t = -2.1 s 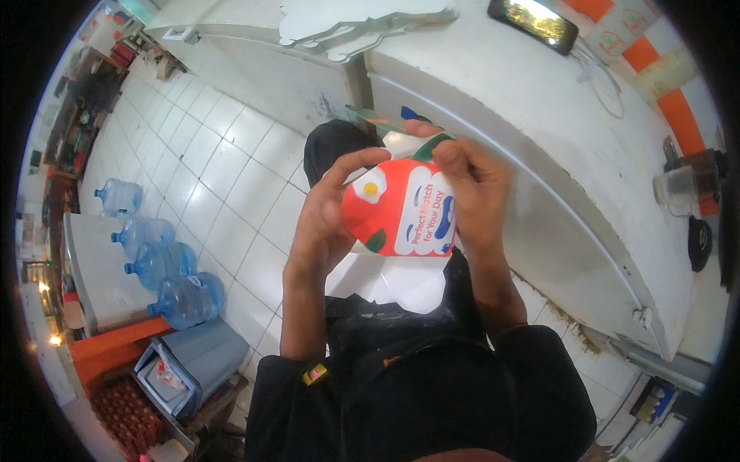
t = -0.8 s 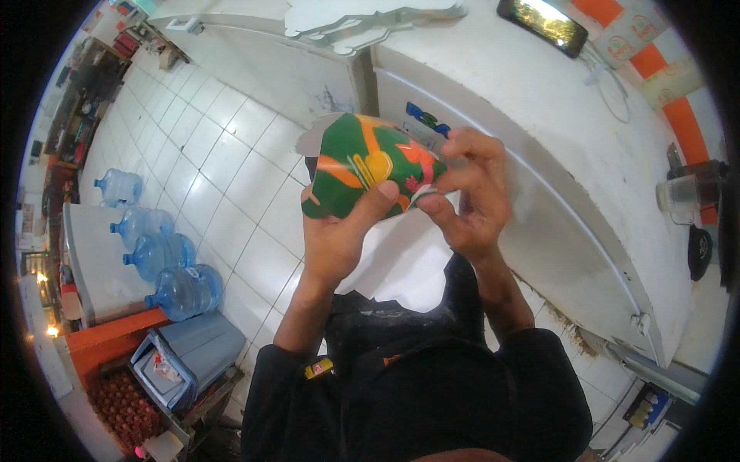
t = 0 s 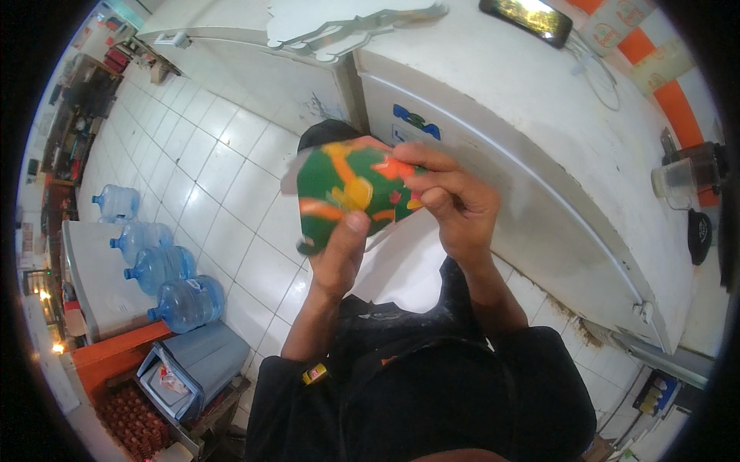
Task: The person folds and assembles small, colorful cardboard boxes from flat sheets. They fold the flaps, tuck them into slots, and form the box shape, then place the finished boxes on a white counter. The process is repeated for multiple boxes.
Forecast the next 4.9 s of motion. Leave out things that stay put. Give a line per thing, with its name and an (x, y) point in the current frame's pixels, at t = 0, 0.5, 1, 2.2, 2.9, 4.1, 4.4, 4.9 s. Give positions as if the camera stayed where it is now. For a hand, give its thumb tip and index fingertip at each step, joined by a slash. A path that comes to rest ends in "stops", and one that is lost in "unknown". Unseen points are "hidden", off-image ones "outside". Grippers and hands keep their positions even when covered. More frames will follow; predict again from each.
colorful folded cardboard box: (361, 191) (387, 180) (401, 199) (359, 211) (365, 214) (364, 209) (364, 208) (358, 206)
left hand: (355, 210)/(363, 173) (399, 210)/(372, 149) (306, 266)/(378, 192) (361, 215)/(355, 195) (372, 221)/(365, 203) (373, 213)/(369, 197) (372, 208)/(370, 184) (370, 206)/(367, 186)
right hand: (415, 200)/(410, 179) (456, 212)/(419, 151) (413, 206)/(412, 136) (402, 198)/(385, 184) (404, 207)/(400, 180) (399, 192)/(385, 160) (400, 184)/(383, 158) (395, 184)/(382, 157)

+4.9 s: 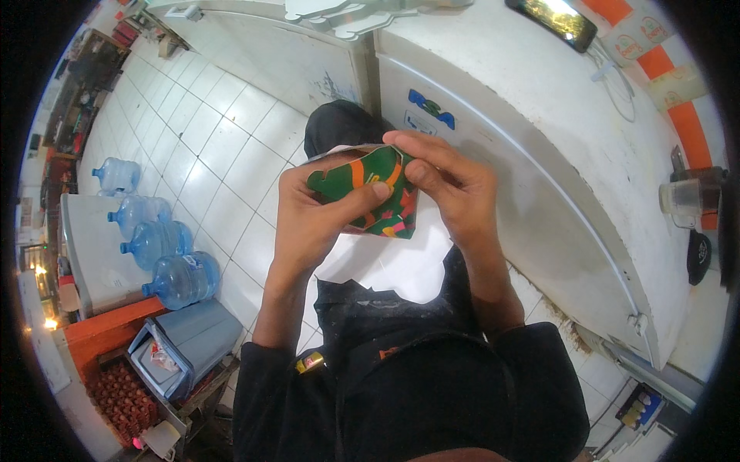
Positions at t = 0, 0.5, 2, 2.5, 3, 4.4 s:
colorful folded cardboard box: (370, 189) (369, 190) (422, 131) (422, 142) (414, 146) (442, 179)
left hand: (383, 190)/(380, 170) (377, 213)/(377, 191) (416, 232)/(339, 90) (416, 229)/(361, 80) (409, 207)/(357, 84) (404, 277)/(426, 164)
right hand: (410, 170)/(398, 141) (403, 194)/(385, 151) (435, 227)/(450, 114) (440, 192)/(431, 156) (419, 171)/(408, 149) (512, 256)/(510, 102)

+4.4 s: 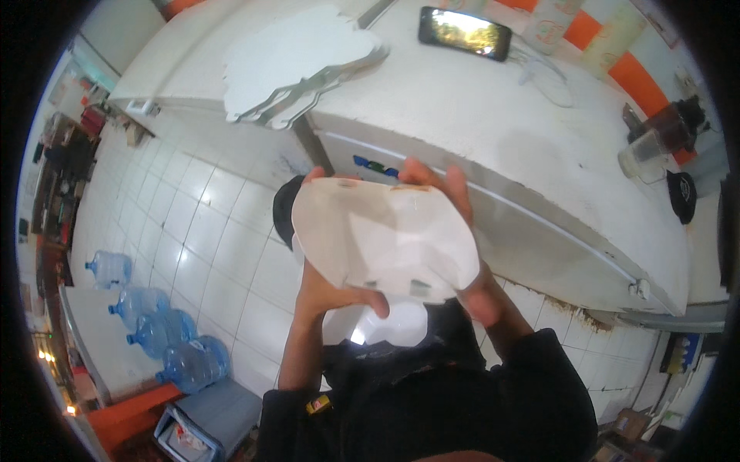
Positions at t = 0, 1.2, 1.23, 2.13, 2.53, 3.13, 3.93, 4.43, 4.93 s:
colorful folded cardboard box: (385, 240) (600, 163) (600, 163) (572, 176) (574, 182) (578, 162) (597, 170) stops
colorful cardboard box blank with white inside: (376, 321) (376, 321) (376, 321) (376, 321) (376, 321) (376, 321) (376, 321) (376, 321) (371, 273)
left hand: (385, 326)/(376, 225) (378, 298)/(333, 211) (378, 295)/(336, 213) (533, 208)/(554, 135) (534, 192)/(555, 134) (545, 210)/(550, 138) (550, 196)/(559, 123) (493, 239)/(525, 143) (334, 309)/(295, 284)
right hand: (454, 294)/(432, 148) (620, 208)/(687, 212) (621, 210)/(690, 214) (557, 225)/(608, 140) (571, 225)/(600, 142) (554, 211)/(601, 144) (578, 217)/(594, 188) (583, 220)/(599, 192) (419, 303)/(441, 266)

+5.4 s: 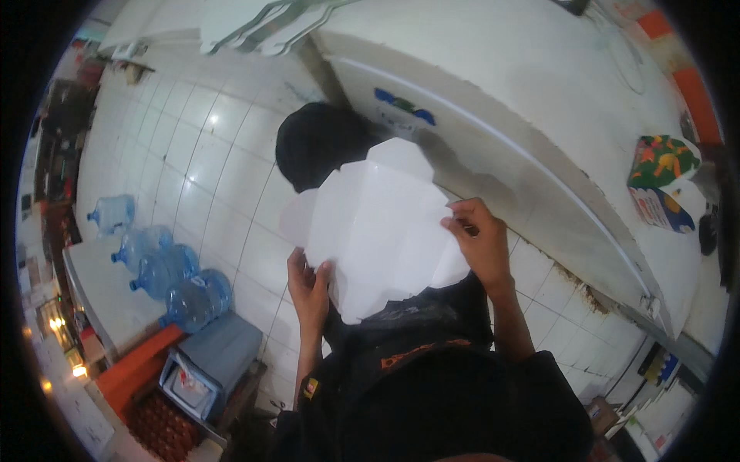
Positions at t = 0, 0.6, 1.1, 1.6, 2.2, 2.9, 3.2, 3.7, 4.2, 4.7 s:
colorful cardboard box blank with white inside: (379, 231) (377, 236) (372, 235) (374, 216) (363, 146) (352, 225) (362, 226) (323, 265) (319, 242) (313, 188)
left hand: (328, 264)/(304, 247) (331, 266)/(305, 246) (322, 265)/(297, 245) (309, 262)/(291, 225) (325, 261)/(256, 218) (247, 326)/(321, 226) (217, 299)/(305, 243) (216, 315)/(310, 266) (307, 279)/(306, 204) (314, 279)/(304, 218)
right hand: (446, 221)/(454, 210) (418, 177)/(428, 144) (426, 173)/(434, 158) (470, 153)/(473, 111) (431, 205)/(436, 136) (329, 318)/(318, 261) (323, 323)/(329, 261) (339, 324)/(340, 300) (380, 287)/(388, 262) (369, 280)/(387, 253)

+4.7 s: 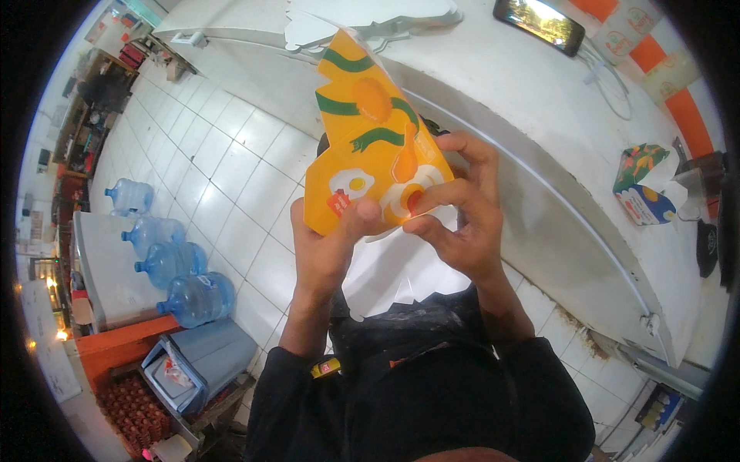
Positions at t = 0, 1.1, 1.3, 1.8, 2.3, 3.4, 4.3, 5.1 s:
colorful cardboard box blank with white inside: (376, 150) (335, 130) (325, 146) (329, 158) (354, 159) (407, 191) (417, 172) (408, 164)
left hand: (371, 201)/(364, 170) (392, 218)/(362, 168) (389, 219)/(363, 168) (388, 215)/(365, 165) (397, 238)/(391, 186) (407, 237)/(411, 216) (400, 205)/(405, 188) (421, 200)/(419, 175)
right hand: (405, 224)/(421, 205) (417, 204)/(439, 190) (423, 199)/(442, 187) (427, 197)/(435, 163) (435, 192)/(439, 152) (410, 217)/(406, 180) (455, 209)/(450, 188) (436, 208)/(437, 158)

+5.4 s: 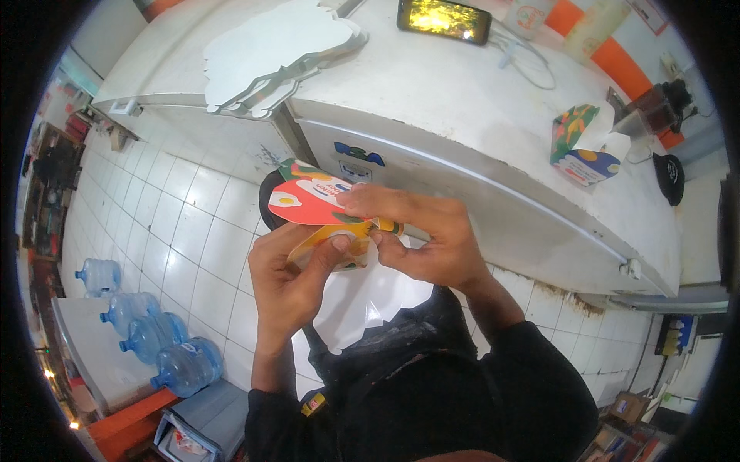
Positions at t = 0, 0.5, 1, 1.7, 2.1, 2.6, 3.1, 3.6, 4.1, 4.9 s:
colorful cardboard box blank with white inside: (330, 211) (337, 211) (375, 205) (341, 204) (349, 210) (304, 208) (309, 223) (331, 191) (300, 191) (317, 220)
left hand: (342, 241)/(340, 219) (357, 251)/(353, 229) (347, 271)/(363, 258) (329, 253)/(316, 185) (322, 263)/(340, 214) (322, 292)/(334, 253) (296, 233)/(302, 205) (346, 240)/(341, 209) (328, 248)/(318, 215) (282, 289)/(312, 205)
right hand: (376, 245)/(355, 208) (380, 242)/(358, 205) (432, 270)/(405, 121) (386, 258)/(369, 210) (358, 241)/(361, 174) (349, 269)/(339, 249) (362, 281)/(367, 253) (376, 225)/(392, 219) (368, 235)/(384, 215) (379, 236)/(374, 210)

